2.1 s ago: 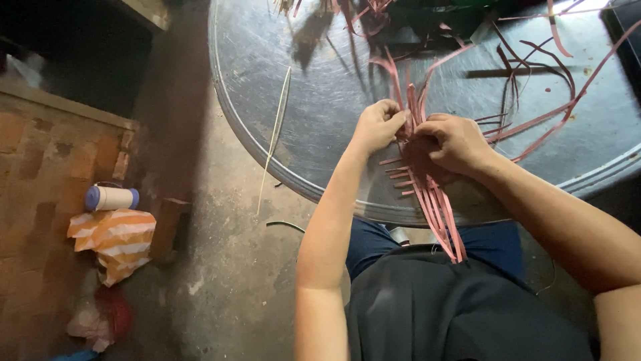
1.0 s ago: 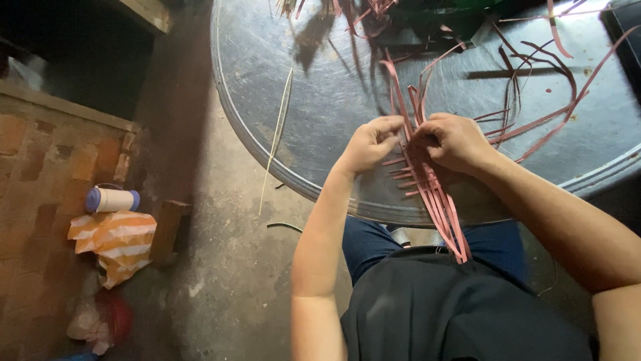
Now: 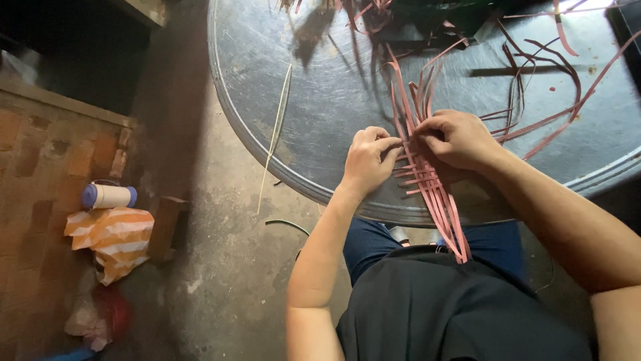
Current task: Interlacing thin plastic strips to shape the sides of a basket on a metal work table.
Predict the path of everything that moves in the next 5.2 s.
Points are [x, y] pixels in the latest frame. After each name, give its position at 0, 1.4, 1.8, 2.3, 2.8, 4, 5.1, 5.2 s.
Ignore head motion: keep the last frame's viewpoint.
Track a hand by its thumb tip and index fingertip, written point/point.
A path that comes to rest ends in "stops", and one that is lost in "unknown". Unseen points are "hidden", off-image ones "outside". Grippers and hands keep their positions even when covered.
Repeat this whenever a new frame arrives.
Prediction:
woven pink plastic strips: [422, 169] [432, 166] [433, 166] [435, 165] [436, 166] [429, 170] stops
left hand: [396, 149]/[399, 143] [399, 151]/[403, 142] [461, 211]/[434, 166] [466, 219]/[444, 171] [464, 216]/[441, 170] [437, 195]/[401, 155] [436, 196]/[407, 147] [436, 197]/[408, 145]
right hand: [424, 137]/[416, 135] outside [474, 137]/[472, 127] [500, 135]/[472, 127] [462, 144]/[448, 139] [451, 152]/[441, 131] [439, 158]/[436, 140] [439, 159]/[436, 140]

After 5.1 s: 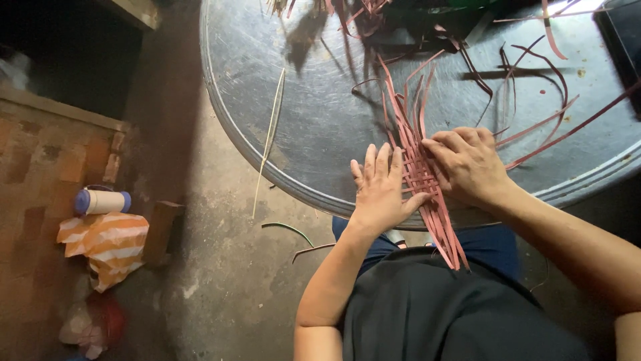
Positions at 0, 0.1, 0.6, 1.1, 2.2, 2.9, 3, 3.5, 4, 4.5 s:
left hand: [428, 199]/[398, 151] [428, 201]/[399, 149] [427, 200]/[396, 151] [428, 199]/[399, 154] [426, 191]/[398, 163] [426, 190]/[398, 165] [425, 191]/[398, 166] [428, 188]/[400, 173] [430, 188]/[398, 161] [430, 189]/[397, 149]
right hand: [429, 161]/[426, 144] [430, 162]/[427, 144] [430, 161]/[426, 144] [429, 160]/[427, 148] [428, 167]/[422, 154] [425, 170]/[424, 152] [425, 171]/[424, 153] [426, 169]/[426, 157] [436, 171]/[428, 152] [432, 162]/[426, 142]

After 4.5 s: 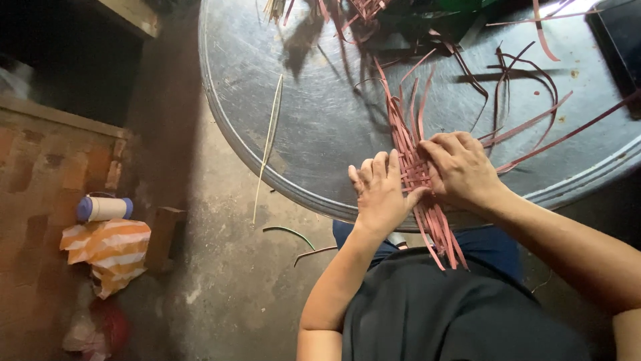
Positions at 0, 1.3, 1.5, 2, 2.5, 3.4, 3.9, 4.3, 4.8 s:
left hand: [426, 192]/[394, 153] [427, 191]/[398, 163] [424, 184]/[398, 155] [431, 200]/[400, 153] [428, 199]/[400, 153] [426, 199]/[402, 154] [427, 201]/[403, 155] [398, 185]/[402, 172] [398, 179]/[400, 174]
right hand: [428, 164]/[422, 145] [424, 163]/[420, 154] [434, 158]/[430, 154] [437, 177]/[434, 173] [439, 179]/[434, 173] [437, 177]/[431, 169] [432, 173]/[429, 168] [421, 181]/[415, 167] [415, 182]/[417, 173]

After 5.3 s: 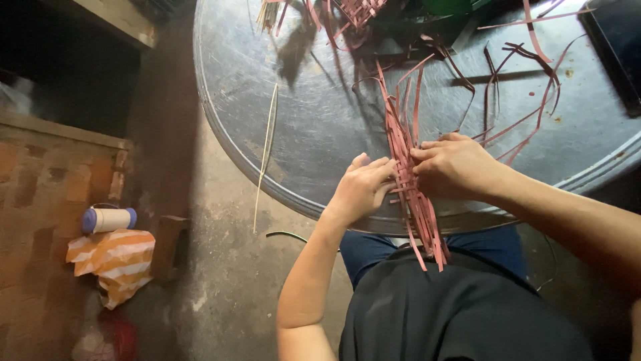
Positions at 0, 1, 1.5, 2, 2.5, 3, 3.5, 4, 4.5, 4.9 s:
left hand: [396, 182]/[396, 173] [392, 184]/[399, 180] [398, 182]/[399, 182] [397, 182]/[399, 183] [400, 194]/[403, 188] [400, 190]/[401, 188] [400, 186]/[400, 183] [400, 204]/[394, 173] [399, 199]/[394, 175] [400, 198]/[394, 174]
right hand: [417, 186]/[420, 178] [416, 187]/[408, 180] [428, 185]/[418, 179] [426, 183]/[419, 176] [426, 193]/[416, 184] [425, 191]/[416, 182] [421, 183]/[418, 178] [422, 195]/[410, 178] [419, 200]/[409, 180] [418, 200]/[410, 180]

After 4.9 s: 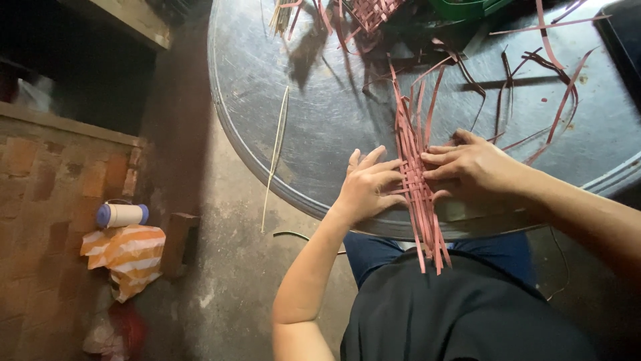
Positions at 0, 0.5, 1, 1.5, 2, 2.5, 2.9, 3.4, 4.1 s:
left hand: [409, 202]/[403, 177] [412, 203]/[403, 178] [411, 198]/[411, 187] [404, 203]/[410, 193] [402, 195]/[408, 191] [399, 196]/[408, 190] [402, 194]/[408, 190] [428, 186]/[415, 166] [425, 183]/[406, 155]
right hand: [427, 204]/[419, 183] [426, 204]/[421, 181] [438, 201]/[419, 188] [438, 194]/[424, 198] [435, 190]/[439, 196] [437, 187]/[437, 193] [430, 179]/[445, 196] [428, 176]/[424, 147] [423, 174]/[428, 152]

